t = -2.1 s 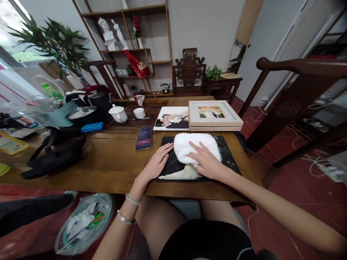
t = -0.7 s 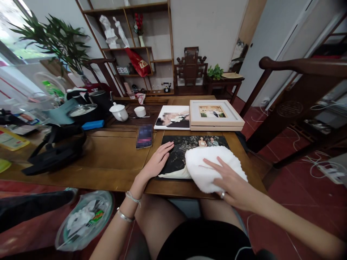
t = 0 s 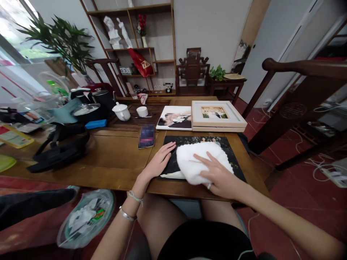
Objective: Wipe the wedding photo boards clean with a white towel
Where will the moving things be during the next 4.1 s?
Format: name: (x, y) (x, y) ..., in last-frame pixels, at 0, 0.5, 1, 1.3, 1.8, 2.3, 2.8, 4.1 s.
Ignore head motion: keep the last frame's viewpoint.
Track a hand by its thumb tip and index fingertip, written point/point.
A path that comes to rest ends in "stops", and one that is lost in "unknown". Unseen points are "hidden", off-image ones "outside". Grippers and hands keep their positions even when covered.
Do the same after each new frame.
white towel: (203, 162) (203, 156) (196, 146) (194, 157) (195, 146) (195, 138) (204, 141) (209, 143)
right hand: (208, 180)/(197, 178) (186, 170)/(183, 163) (186, 156)/(181, 152) (183, 174)/(178, 167) (187, 149)/(181, 146) (190, 138)/(184, 138) (196, 150)/(190, 144) (206, 158)/(197, 153)

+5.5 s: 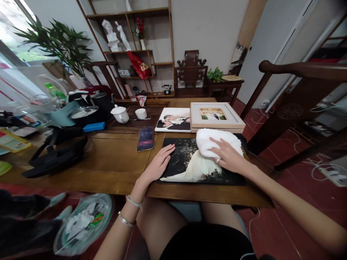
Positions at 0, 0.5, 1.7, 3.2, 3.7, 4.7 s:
white towel: (219, 144) (212, 167) (215, 162) (193, 161) (225, 145) (202, 164)
right hand: (217, 160)/(207, 155) (218, 187)/(207, 186) (213, 184)/(204, 181) (178, 180)/(175, 172) (209, 154)/(206, 148) (202, 185)/(196, 184)

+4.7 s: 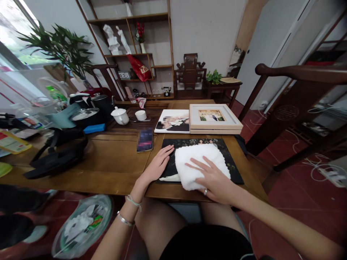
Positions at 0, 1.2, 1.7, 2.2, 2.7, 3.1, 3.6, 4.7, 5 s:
white towel: (201, 165) (217, 146) (211, 144) (195, 144) (201, 142) (207, 145) (195, 160) (194, 162) (199, 148)
right hand: (200, 185)/(194, 184) (206, 158)/(202, 154) (206, 155)/(200, 151) (182, 149)/(180, 147) (192, 143)/(189, 140) (200, 156)/(195, 153) (190, 178)/(183, 173) (183, 182)/(179, 175) (190, 163)/(185, 157)

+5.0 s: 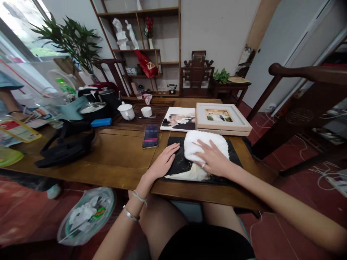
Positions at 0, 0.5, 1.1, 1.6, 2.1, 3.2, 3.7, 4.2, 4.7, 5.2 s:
white towel: (207, 147) (206, 156) (206, 163) (216, 161) (221, 142) (201, 167) (205, 157) (206, 148) (205, 158) (215, 159)
right hand: (197, 163)/(191, 156) (201, 174)/(194, 170) (203, 182)/(197, 179) (212, 180)/(206, 179) (215, 156)/(211, 153) (198, 188)/(191, 184) (186, 172)/(184, 166) (191, 160)/(188, 154) (199, 176)/(191, 170) (205, 178)/(199, 172)

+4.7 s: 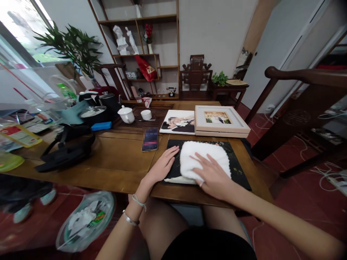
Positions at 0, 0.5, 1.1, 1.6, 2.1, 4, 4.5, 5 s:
white towel: (204, 160) (214, 161) (229, 154) (206, 154) (185, 142) (209, 171) (284, 165) (254, 162)
dark wedding photo board with white back and stand: (205, 162) (205, 162) (205, 162) (205, 162) (205, 162) (205, 162) (242, 129) (204, 161)
left hand: (175, 157)/(182, 150) (176, 157)/(182, 150) (176, 158)/(182, 150) (175, 158)/(182, 150) (175, 157)/(181, 151) (151, 139)/(149, 131) (185, 158)/(182, 151) (169, 147)/(171, 148)
right hand: (199, 179)/(191, 172) (205, 181)/(198, 174) (217, 168)/(210, 161) (197, 167)/(191, 161) (176, 142)/(172, 140) (202, 187)/(196, 181) (267, 145)/(288, 135) unknown

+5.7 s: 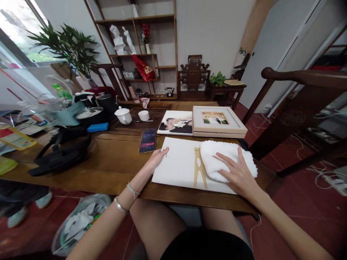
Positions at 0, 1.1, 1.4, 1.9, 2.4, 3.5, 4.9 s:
white towel: (227, 161) (220, 156) (221, 155) (226, 154) (222, 158) (221, 154) (224, 166)
left hand: (172, 148)/(171, 153) (172, 158)/(168, 150) (170, 159)/(175, 152) (170, 156)/(172, 148) stops
right hand: (224, 171)/(218, 175) (224, 169)/(210, 166) (225, 169)/(212, 165) (229, 167)/(217, 163) (220, 177)/(211, 174) (223, 170)/(211, 165) (221, 183)/(211, 177)

